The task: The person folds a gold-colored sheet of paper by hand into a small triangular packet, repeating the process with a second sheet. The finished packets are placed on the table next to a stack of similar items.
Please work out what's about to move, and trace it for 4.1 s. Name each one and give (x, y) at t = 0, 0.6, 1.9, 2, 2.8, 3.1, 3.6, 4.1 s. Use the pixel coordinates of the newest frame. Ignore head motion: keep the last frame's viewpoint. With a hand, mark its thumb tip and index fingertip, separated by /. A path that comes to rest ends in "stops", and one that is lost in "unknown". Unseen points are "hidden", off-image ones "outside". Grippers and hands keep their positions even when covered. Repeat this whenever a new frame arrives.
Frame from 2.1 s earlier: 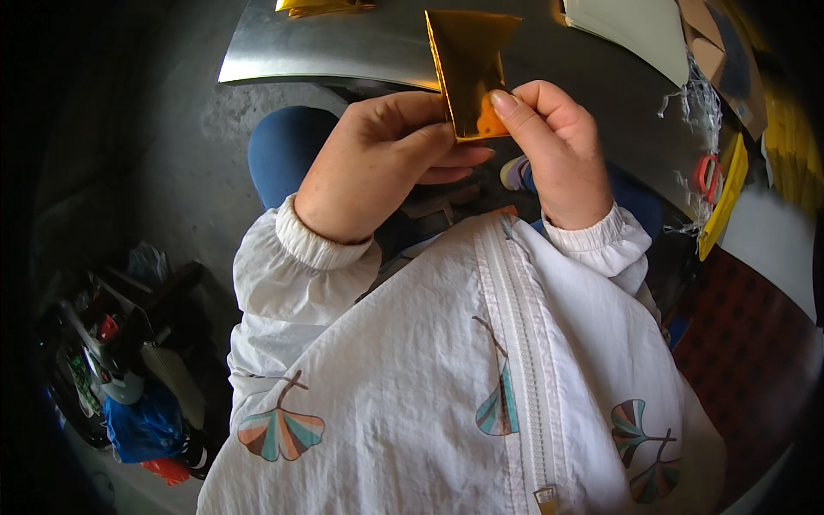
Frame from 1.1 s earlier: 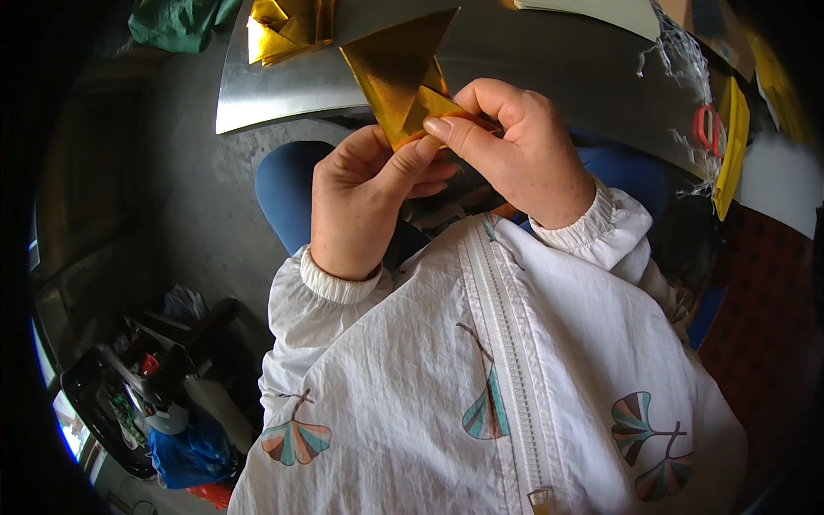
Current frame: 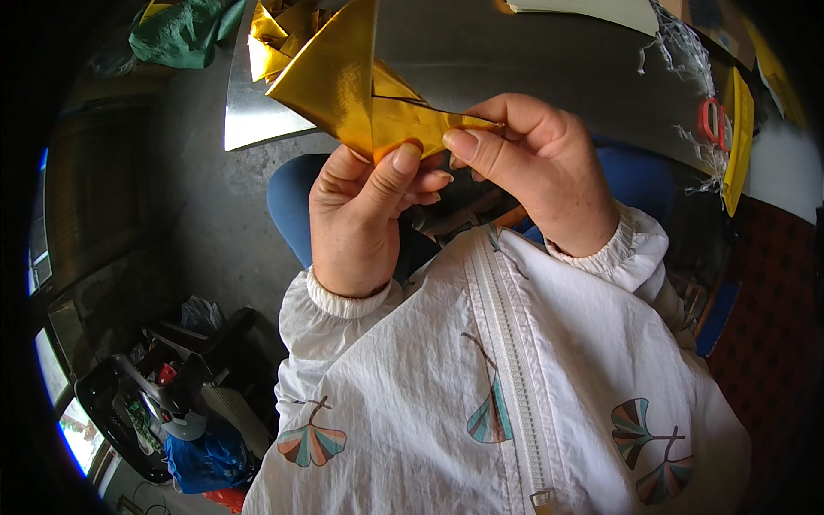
folded gold paper packet: (373, 100) (370, 102) (385, 89) (388, 85) (409, 93) (398, 82) (419, 83) (403, 79)
left hand: (393, 155)/(408, 132) (395, 150)/(406, 126) (409, 131)/(444, 147) (410, 123)/(443, 148) (403, 115)/(426, 131) (396, 104)/(413, 125) (412, 83)/(388, 50) (411, 82)/(376, 46)
right hand: (453, 139)/(438, 132) (453, 131)/(443, 126) (490, 86)/(458, 115) (496, 82)/(464, 119) (450, 102)/(437, 118) (434, 65)/(441, 98) (434, 61)/(450, 44) (414, 112)/(419, 65)

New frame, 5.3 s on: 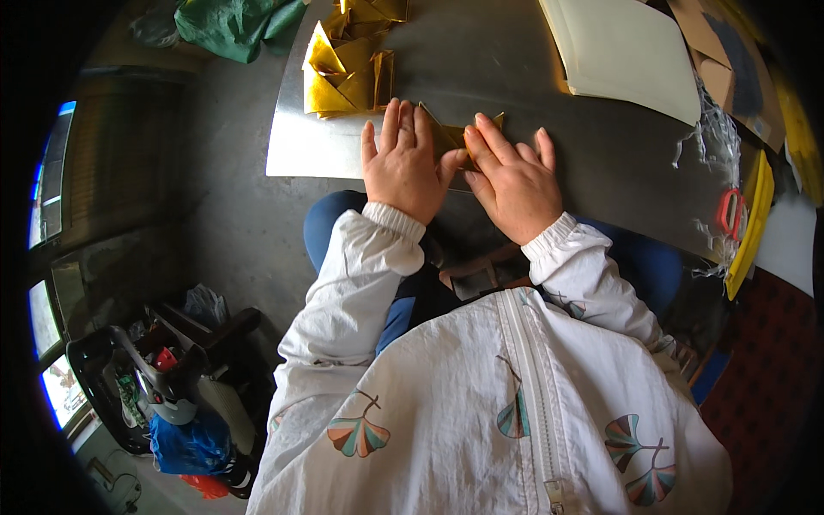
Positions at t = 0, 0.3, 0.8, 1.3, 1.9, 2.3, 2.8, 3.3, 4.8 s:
folded gold paper packet: (448, 138) (455, 141) (457, 134) (467, 141) (443, 153) (367, 146) (379, 148) (378, 161) (333, 117)
left hand: (456, 150)/(417, 106) (443, 129)/(419, 94) (445, 115)/(428, 79) (464, 141)/(444, 100) (420, 170)/(417, 156) (356, 160)/(375, 152) (380, 163)/(395, 161) (354, 150)/(359, 162) (434, 139)/(427, 119)
right hand: (471, 173)/(470, 132) (470, 170)/(469, 131) (471, 164)/(471, 125) (483, 146)/(494, 102) (495, 168)/(532, 97) (437, 165)/(430, 145) (432, 145)/(436, 160) (421, 145)/(433, 160) (580, 99)/(588, 65)

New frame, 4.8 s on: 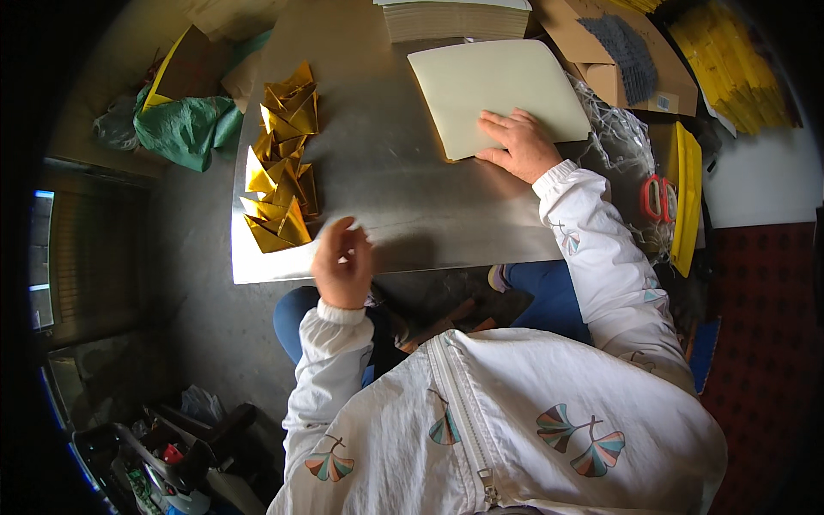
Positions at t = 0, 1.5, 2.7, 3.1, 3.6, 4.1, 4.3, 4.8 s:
gold sheet with cream backing: (496, 95) (459, 216) (438, 214) (437, 211) (440, 226) stops
left hand: (358, 233)/(349, 218) (400, 279)/(418, 265) (360, 210)/(355, 226) (358, 208)/(355, 231) (361, 221)/(356, 247) (366, 221)/(354, 245) stops
right hand: (478, 157)/(480, 122) (481, 276)/(483, 271) (521, 185)/(533, 199) (516, 176)/(533, 195) (522, 195)/(542, 213) stops

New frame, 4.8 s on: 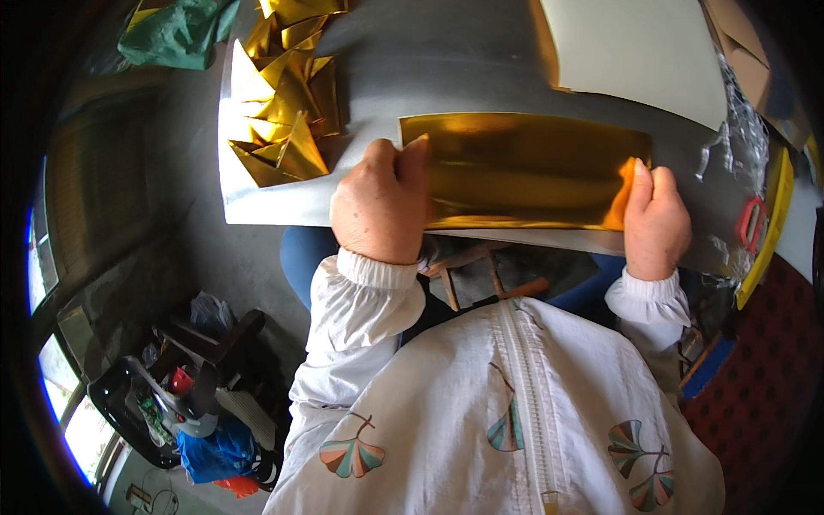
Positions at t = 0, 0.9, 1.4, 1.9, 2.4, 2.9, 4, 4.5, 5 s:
gold sheet with cream backing: (525, 170) (523, 165) (520, 166) (529, 166) (518, 168) (524, 166) (528, 163) (516, 155) (549, 171)
left hand: (421, 143)/(393, 177) (420, 136)/(394, 165) (473, 151)/(448, 131) (565, 217)/(535, 140) (452, 199)/(428, 136) (550, 184)/(545, 119) (549, 192)/(534, 120) (431, 217)/(434, 165) (446, 225)/(452, 186)
right hand: (635, 161)/(645, 185) (598, 168)/(545, 146) (599, 172)/(543, 146) (591, 181)/(550, 148) (587, 172)/(542, 146) (575, 174)/(551, 157) (563, 234)/(588, 178) (565, 221)/(593, 158) (495, 228)/(498, 213)

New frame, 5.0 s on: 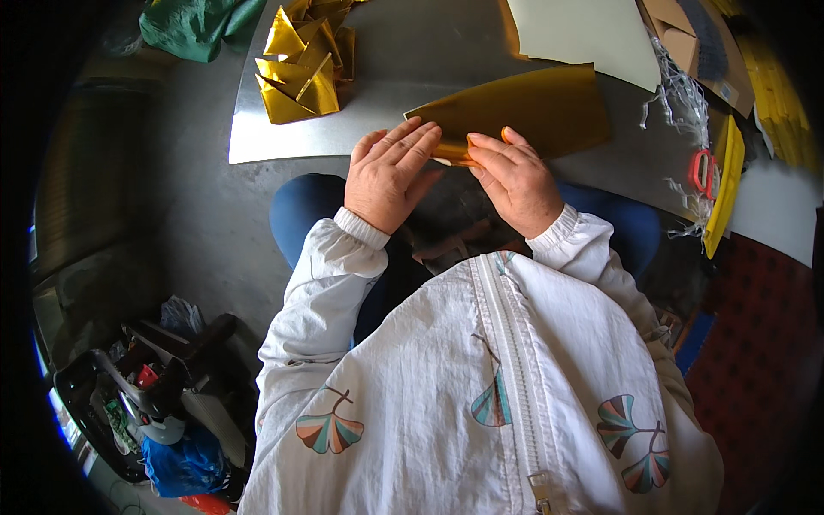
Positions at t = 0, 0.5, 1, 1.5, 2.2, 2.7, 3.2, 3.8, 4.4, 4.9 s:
left hand: (430, 170)/(438, 128) (429, 128)/(424, 95) (437, 145)/(427, 111) (468, 198)/(470, 152) (470, 198)/(470, 145) (472, 196)/(471, 142) (474, 193)/(469, 142) (472, 192)/(466, 141) stops
right hand: (474, 165)/(476, 154) (482, 118)/(488, 121) (497, 132)/(509, 146) (493, 127)/(504, 137) (492, 122)/(504, 130) (492, 122)/(504, 130) (492, 122)/(502, 130) (490, 117)/(502, 130) (488, 117)/(501, 129) (491, 119)/(511, 128)

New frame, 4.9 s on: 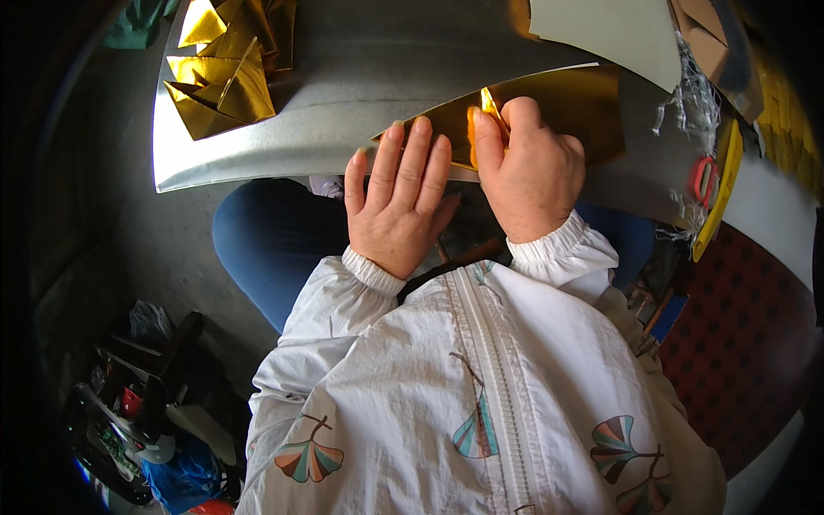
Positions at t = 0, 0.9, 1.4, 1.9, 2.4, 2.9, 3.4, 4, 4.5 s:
gold sheet with cream backing: (512, 116) (513, 112) (504, 123) (488, 134) (451, 111) (447, 59) (445, 49) (448, 79) (448, 107)
left hand: (447, 194)/(439, 139) (433, 185)/(433, 129) (433, 173)/(409, 108) (453, 112)/(441, 35) (420, 78)/(471, 13) (439, 49)/(503, 4) (442, 33)/outside (397, 186)/(408, 134) (384, 152)/(401, 116)
right hand: (482, 113)/(506, 126) (469, 199)/(493, 135) (534, 193)/(544, 134) (544, 195)/(521, 171) (526, 176)/(507, 165) (454, 112)/(448, 102) (416, 74)/(425, 65) (480, 162)/(464, 122) (478, 171)/(448, 159)

